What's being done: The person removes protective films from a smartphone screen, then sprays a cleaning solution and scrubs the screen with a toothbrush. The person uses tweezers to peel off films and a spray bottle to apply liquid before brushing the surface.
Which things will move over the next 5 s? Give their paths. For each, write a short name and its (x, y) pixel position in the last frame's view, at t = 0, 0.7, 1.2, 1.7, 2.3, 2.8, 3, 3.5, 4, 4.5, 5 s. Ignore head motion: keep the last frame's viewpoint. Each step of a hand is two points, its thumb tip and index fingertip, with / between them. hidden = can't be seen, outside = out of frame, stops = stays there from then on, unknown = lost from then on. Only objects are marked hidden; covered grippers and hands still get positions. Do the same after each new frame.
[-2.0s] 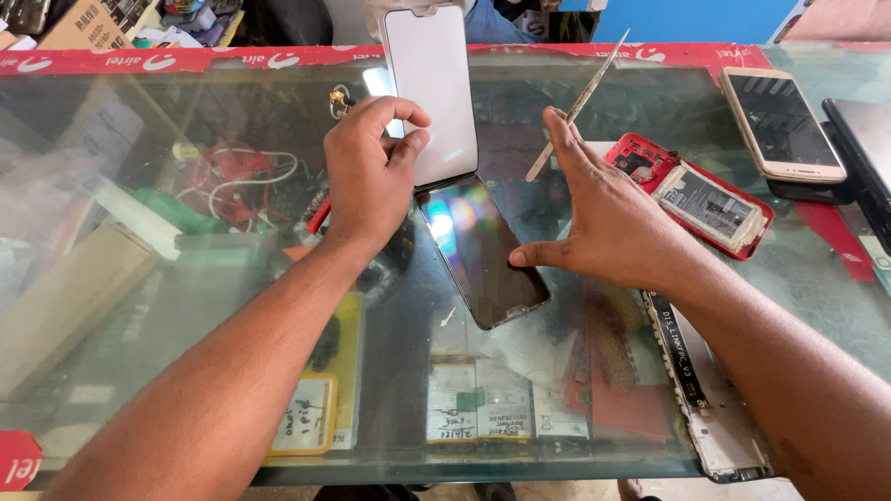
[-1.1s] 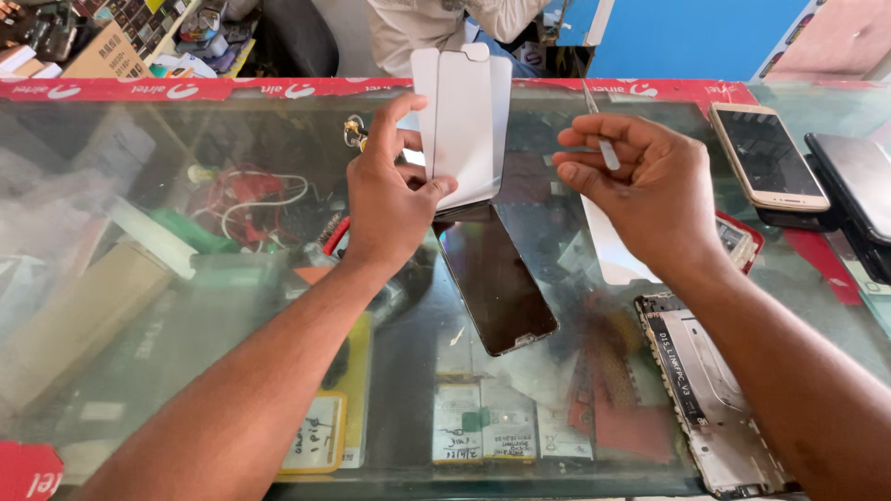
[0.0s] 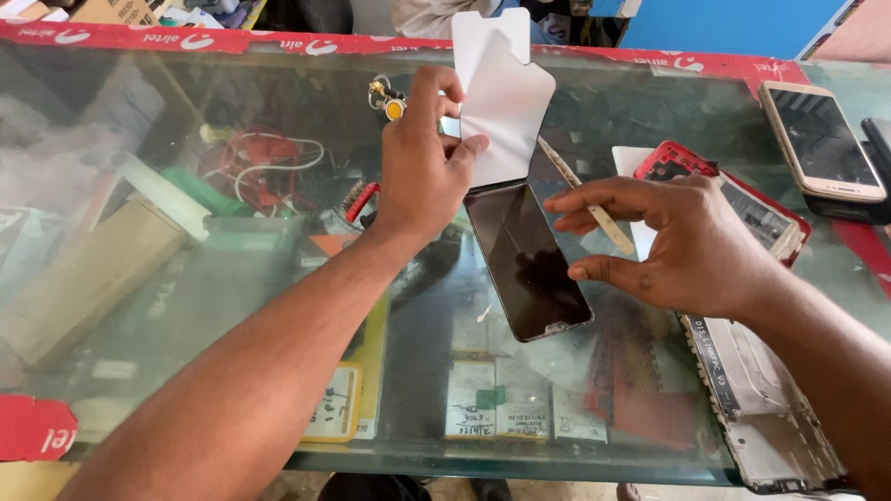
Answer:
black smartphone screen with attached white film layers: (501, 202) (500, 203) (517, 197) (518, 202) (520, 204) stops
metal tweezers: (585, 195) (653, 170) (682, 172) (653, 187) (659, 175) (641, 171) (640, 171) (639, 173) (638, 172) (639, 172) (669, 144)
left hand: (484, 130)/(455, 89) (478, 155)/(476, 112) (492, 166)/(499, 99) (496, 172)/(504, 102) (497, 176)/(504, 105) (498, 203)/(499, 104) stops
right hand: (574, 272)/(558, 202) (675, 163)/(641, 154) (686, 174)/(668, 166) (668, 171)/(639, 177) (675, 171)/(640, 166) (663, 150)/(631, 166) (664, 150)/(632, 167) (663, 150)/(631, 169) (664, 150)/(632, 169) (665, 149)/(633, 169) (702, 125)/(658, 130)

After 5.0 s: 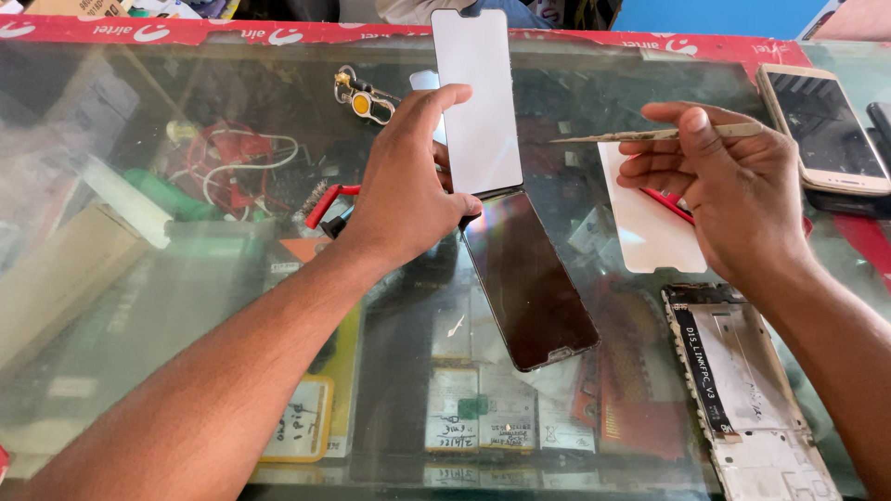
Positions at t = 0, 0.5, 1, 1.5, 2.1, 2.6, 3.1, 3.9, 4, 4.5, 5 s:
metal tweezers: (657, 135) (595, 179) (591, 179) (678, 134) (660, 144) (675, 136) (686, 132) (631, 172) (610, 179) (575, 212) (575, 212)
left hand: (476, 204)/(470, 93) (477, 203)/(472, 91) (477, 203)/(471, 93) (477, 204)/(473, 94) (476, 205)/(472, 94) (474, 158)/(458, 117) (467, 154)/(453, 121) (468, 167)/(476, 140) (480, 183)/(490, 167) (482, 193)/(493, 188) (387, 155)/(378, 140)
right hand: (691, 114)/(645, 119) (582, 206)/(559, 163) (583, 209)/(560, 170) (625, 168)/(640, 147) (610, 191)/(629, 157) (681, 139)/(652, 142) (705, 118)/(665, 139) (623, 171)/(610, 152) (607, 191)/(598, 165) (609, 203)/(597, 182) (712, 378)/(724, 340)

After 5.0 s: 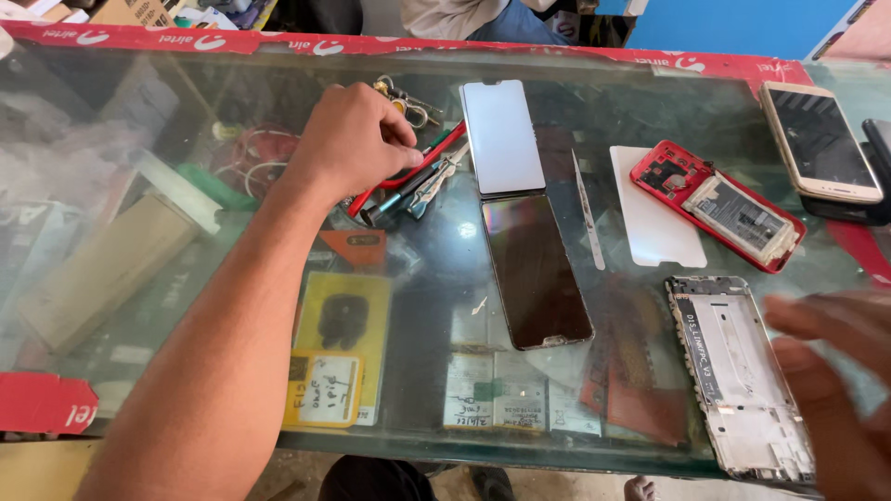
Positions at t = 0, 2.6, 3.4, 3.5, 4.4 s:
clear plastic spray bottle: hidden (24, 57) (662, 474) (669, 493) outside
left hand: (417, 155)/(410, 142) (77, 51)/outside outside/(590, 412) outside/(573, 432) (613, 431)/(577, 410)
right hand: (710, 355)/(721, 321) (592, 430)/(620, 478) outside/(715, 329) outside/(696, 357) outside/(732, 328)

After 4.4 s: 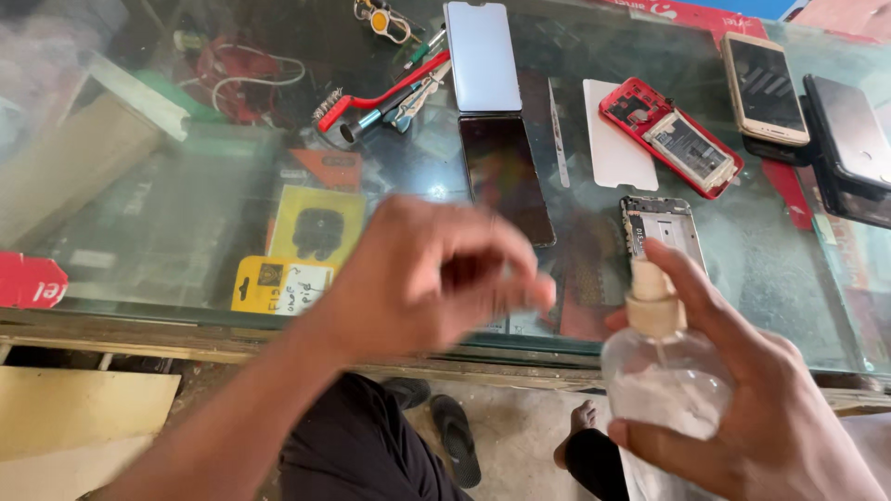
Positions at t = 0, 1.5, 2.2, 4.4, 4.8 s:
black smartphone screen with attached white film layers: (493, 129) (493, 129) (493, 129) (493, 129) (496, 155)
clear plastic spray bottle: (668, 404) (592, 346) (601, 343) outside outside
cream toothbrush with blue bristles: (419, 96) (419, 96) (419, 96) (512, 80) (597, 357)
left hand: (559, 293)/(530, 286) (513, 239)/(520, 219) (512, 235)/(519, 218) unknown
right hand: (608, 416)/(662, 234) (578, 364)/(618, 225) (585, 341)/(655, 201) (506, 135)/(515, 104) (612, 362)/(628, 348)

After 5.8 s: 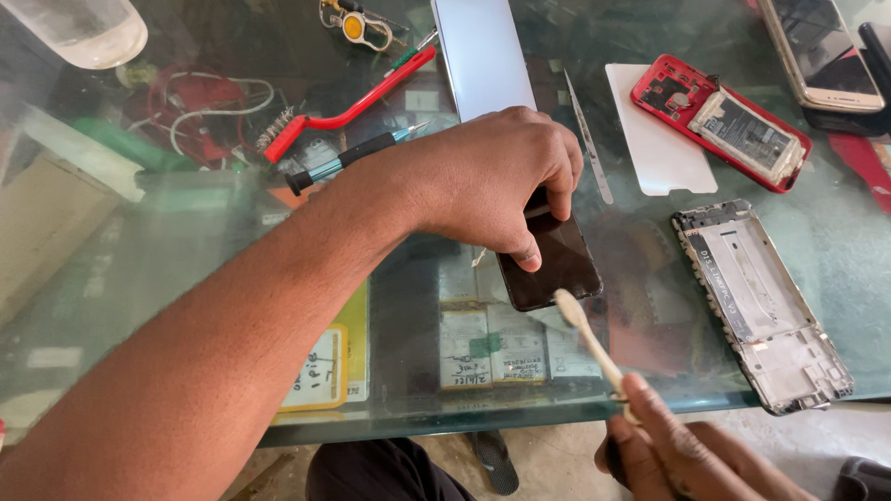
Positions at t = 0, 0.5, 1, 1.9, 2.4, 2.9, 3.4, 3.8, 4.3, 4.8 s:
cream toothbrush with blue bristles: (626, 399) (600, 400) (613, 391) (596, 407) (601, 408) (617, 408) (627, 403) (658, 376) (648, 361) (645, 340)
right hand: (615, 451)/(612, 393) (613, 442)/(617, 390) (611, 434)/(613, 379) (602, 444)/(607, 393) (621, 449)/(623, 400) (645, 429)/(655, 386) (641, 451)/(643, 413) (639, 431)/(646, 381) (648, 405)/(661, 365) (651, 404)/(663, 352)

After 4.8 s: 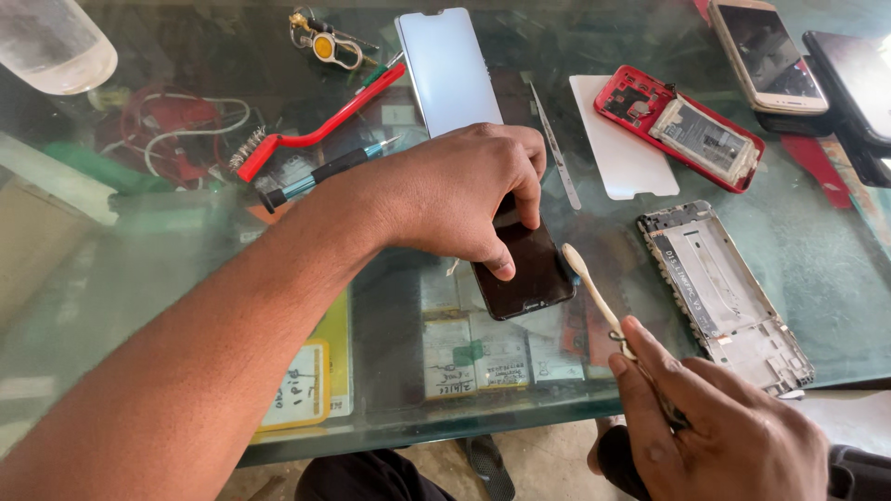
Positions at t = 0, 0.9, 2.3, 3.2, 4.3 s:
cream toothbrush with blue bristles: (624, 340) (617, 342) (571, 394) (604, 401) (644, 388)
left hand: (500, 278)/(526, 229) (498, 278)/(523, 230) (474, 223)/(535, 231) (500, 271)/(535, 227) (494, 229)/(525, 208)
right hand: (632, 402)/(641, 350) (619, 399)/(622, 350) (589, 417)/(584, 380) (612, 442)/(611, 400) (664, 406)/(658, 374)

